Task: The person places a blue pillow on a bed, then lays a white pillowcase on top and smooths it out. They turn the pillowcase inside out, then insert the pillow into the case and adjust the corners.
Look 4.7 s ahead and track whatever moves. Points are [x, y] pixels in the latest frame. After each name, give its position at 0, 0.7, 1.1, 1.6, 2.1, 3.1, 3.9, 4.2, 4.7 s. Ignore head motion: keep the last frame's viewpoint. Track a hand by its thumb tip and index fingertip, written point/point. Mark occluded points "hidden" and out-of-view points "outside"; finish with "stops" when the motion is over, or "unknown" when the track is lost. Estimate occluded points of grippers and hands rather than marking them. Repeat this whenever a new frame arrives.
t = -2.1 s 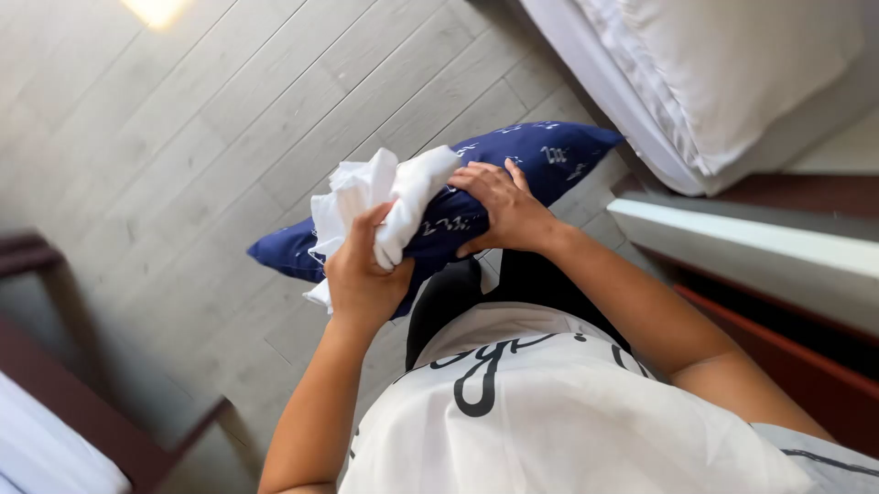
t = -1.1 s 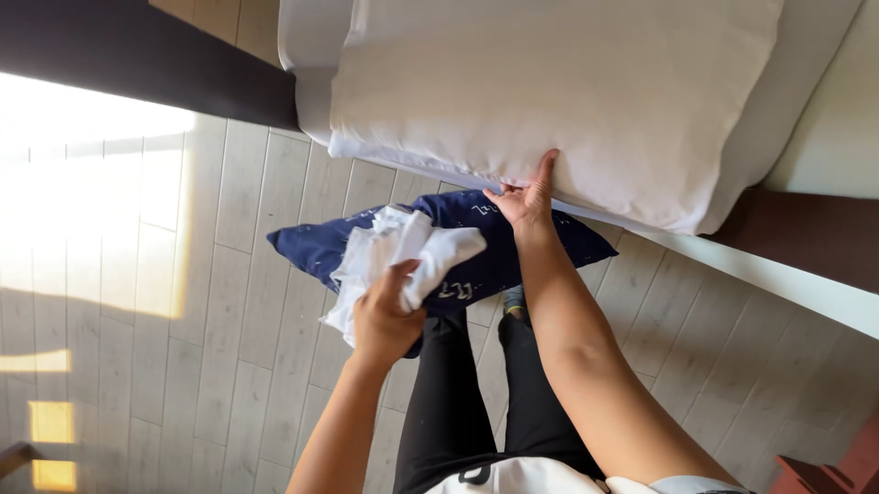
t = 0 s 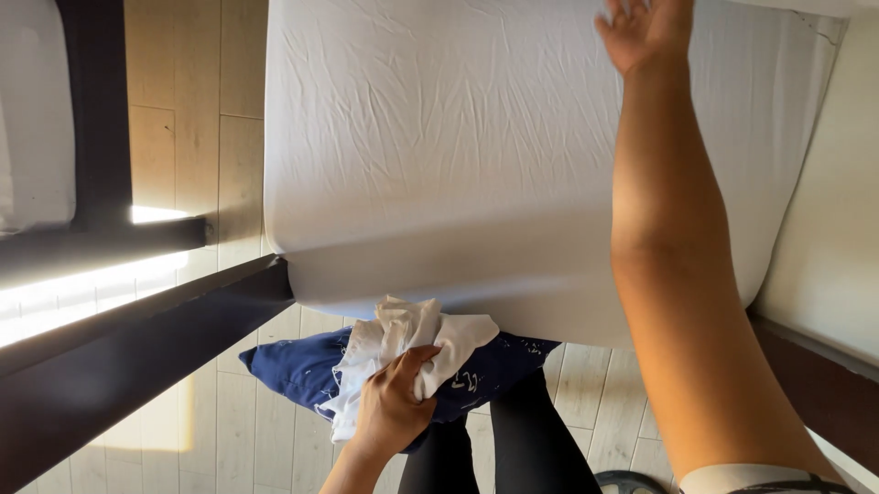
navy pillow with stars and Zzz print: [460, 381] [438, 368] [427, 385] [560, 274] [572, 189] stops
white pillowcase: [405, 350] [438, 349] [446, 410] [202, 257] [415, 268] [363, 179] stops
left hand: [432, 394]/[433, 349] [421, 379]/[423, 329] [422, 433]/[427, 373] [256, 286]/[247, 268] [381, 301]/[392, 272] [720, 212]/[716, 163] [425, 145]/[402, 121] [429, 134]/[409, 109] [651, 141]/[654, 110]
right hand: outside [522, 399]/[535, 392] [514, 402]/[525, 387] [735, 438]/[767, 466] [583, 315]/[586, 313] [706, 143]/[729, 118] [499, 178]/[499, 134] [718, 142]/[739, 115] [728, 155]/[761, 127]

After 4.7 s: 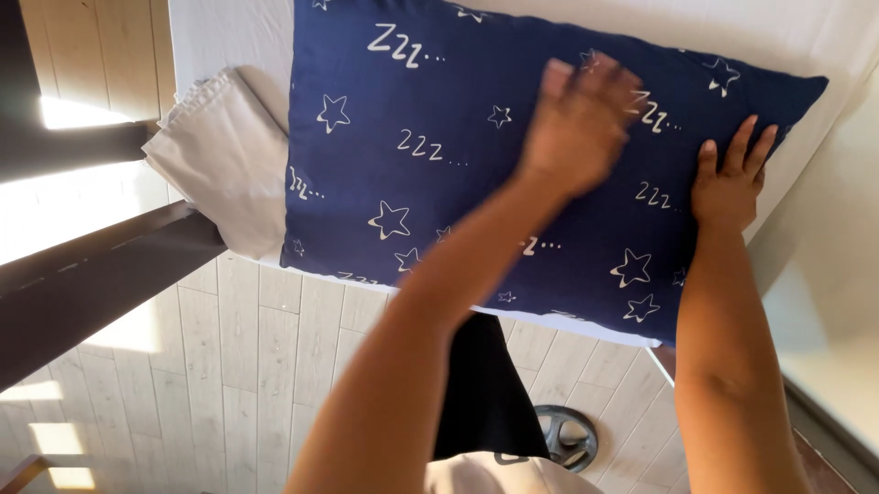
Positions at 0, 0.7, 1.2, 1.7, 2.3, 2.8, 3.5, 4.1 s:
navy pillow with stars and Zzz print: [508, 162] [508, 162] [508, 162] [508, 162] [521, 172] [561, 62] [522, 110] [522, 110]
left hand: [614, 128]/[628, 88] [484, 198]/[487, 160] [503, 228]/[494, 184] [340, 189]/[315, 161] [320, 94]/[300, 82] [169, 56]/[222, 16] [471, 146]/[453, 100] [374, 108]/[346, 71]
right hand: [707, 144]/[754, 116] [552, 220]/[584, 187] [614, 232]/[648, 200] [706, 250]/[744, 237] [714, 179]/[775, 154] outside [678, 193]/[721, 161] [602, 157]/[653, 128]

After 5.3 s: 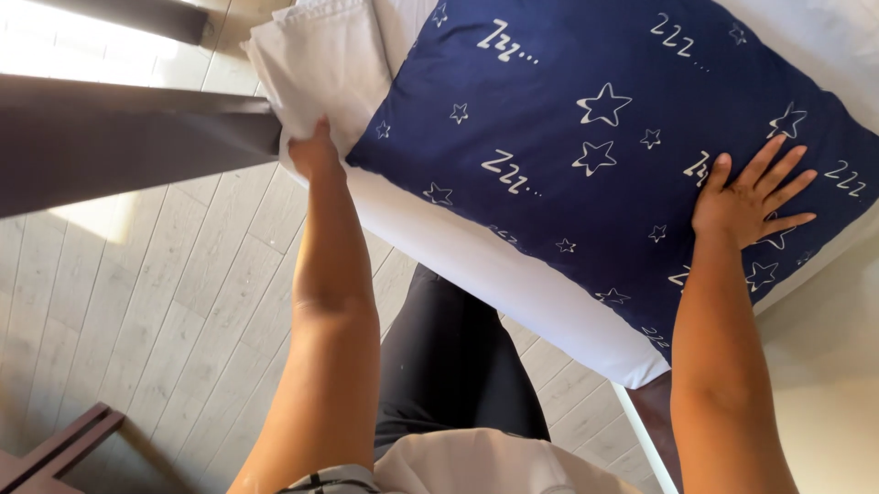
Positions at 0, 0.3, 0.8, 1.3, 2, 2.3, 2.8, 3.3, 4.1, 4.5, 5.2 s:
white pillowcase: [319, 75] [357, 30] [716, 165] [754, 174] [609, 146] [619, 147] [589, 142] [586, 150] [666, 160] [666, 160] [687, 155]
left hand: [326, 117]/[297, 129] [383, 59]/[350, 33] [626, 243]/[654, 200] [669, 180]/[664, 165] [395, 110]/[374, 98] [493, 60]/outside [416, 42]/outside [411, 63]/[407, 57] [555, 19]/outside [752, 240]/[775, 192] [534, 155]/[572, 120]
right hand: [725, 153]/[781, 138] [716, 160]/[761, 140] [732, 222]/[725, 181] [782, 225]/[745, 161] [774, 227]/[730, 171] [779, 225]/[741, 166] [775, 227]/[739, 169] [803, 185]/[732, 159] [827, 250]/[865, 245] [717, 215]/[770, 206] [706, 266]/[737, 232]

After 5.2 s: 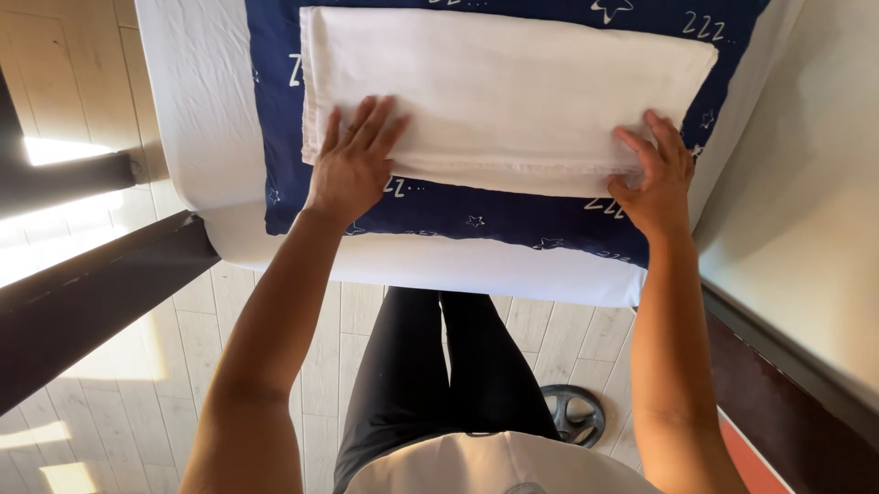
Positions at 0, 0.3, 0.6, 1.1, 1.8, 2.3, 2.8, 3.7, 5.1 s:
white pillowcase: [505, 99] [500, 99] [506, 100] [506, 100] [506, 100] [505, 124] [512, 44] [500, 99] [500, 99]
left hand: [394, 159]/[405, 113] [335, 108]/[361, 94] [372, 156]/[394, 101] [489, 71]/[471, 25] [379, 76]/[338, 45] [380, 68]/[349, 4] [232, 74]/[251, 57] [482, 76]/[466, 26] [528, 99]/[525, 50]
right hand: [617, 175]/[625, 130] [669, 161]/[653, 133] [632, 182]/[629, 143] [578, 89]/[616, 52] [445, 109]/[457, 59] [654, 98]/[678, 65] unknown

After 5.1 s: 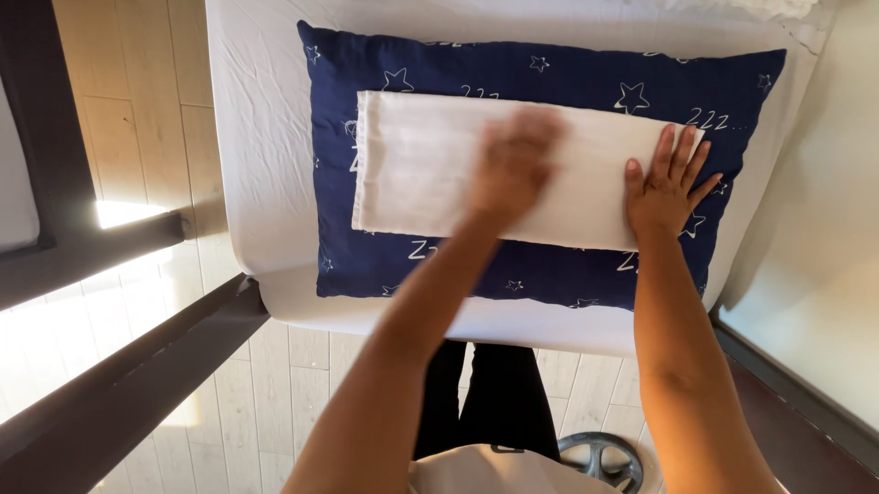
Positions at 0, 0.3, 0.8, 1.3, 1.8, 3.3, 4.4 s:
white pillowcase: [522, 172] [523, 166] [513, 180] [514, 201] [536, 190] [523, 174] [523, 174]
left hand: [541, 162]/[536, 121] [380, 123]/[369, 76] [345, 208]/[333, 195] [374, 142]/[343, 126] [342, 126]/[340, 107] [417, 102]/[405, 67] [485, 201]/[468, 169]
right hand: [631, 159]/[670, 127] [680, 138]/[702, 112] [719, 246]/[742, 250] [676, 181]/[700, 171] [775, 183]/[792, 169] [475, 129]/[488, 83] [632, 210]/[662, 181]

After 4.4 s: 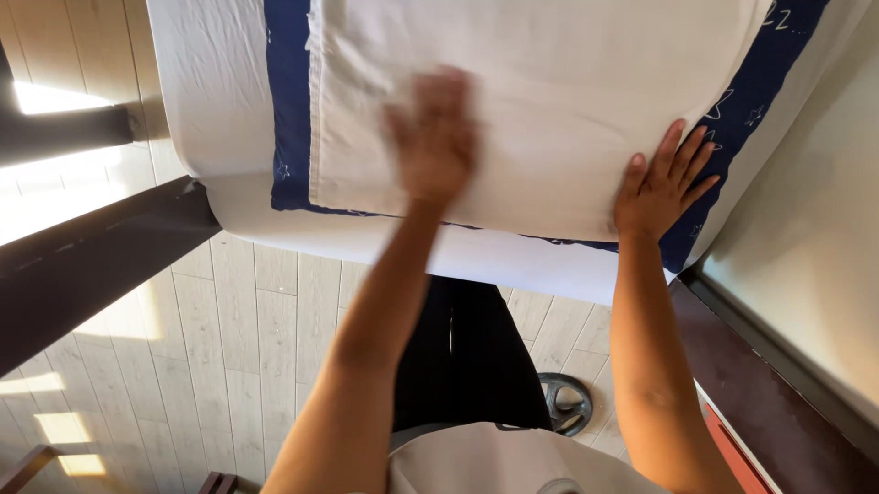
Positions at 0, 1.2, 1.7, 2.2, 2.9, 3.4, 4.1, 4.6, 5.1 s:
white pillowcase: [515, 103] [521, 90] [530, 59] outside [540, 66] stops
left hand: [474, 126]/[458, 83] outside outside outside [654, 140]/[659, 75] [402, 44]/outside [406, 52]/[377, 9] [581, 43]/outside outside
right hand: [640, 154]/[681, 124] [760, 35]/[766, 21] outside outside [654, 95]/[693, 54] [635, 93]/[680, 59] [638, 99]/[684, 60] [693, 112]/[747, 91] [697, 121]/[744, 96]

